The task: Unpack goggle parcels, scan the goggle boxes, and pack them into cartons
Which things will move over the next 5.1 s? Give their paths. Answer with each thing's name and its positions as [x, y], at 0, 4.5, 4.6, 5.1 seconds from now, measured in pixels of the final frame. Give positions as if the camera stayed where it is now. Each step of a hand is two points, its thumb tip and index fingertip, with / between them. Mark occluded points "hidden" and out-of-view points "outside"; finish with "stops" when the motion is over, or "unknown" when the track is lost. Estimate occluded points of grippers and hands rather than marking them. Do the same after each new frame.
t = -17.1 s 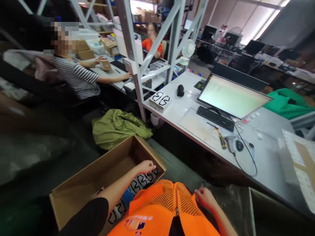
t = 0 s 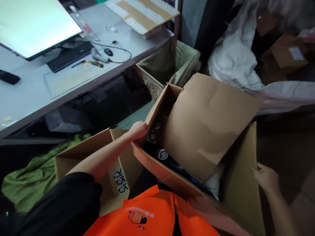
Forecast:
large open carton of goggle boxes: [197, 161] [195, 132] stops
left hand: [148, 129]/[145, 131] [150, 162]/[148, 161] [150, 164]/[149, 163] [142, 153]/[142, 157]
right hand: [251, 166]/[247, 168] [213, 155]/[218, 152] [193, 140]/[197, 136] [177, 124]/[180, 124]

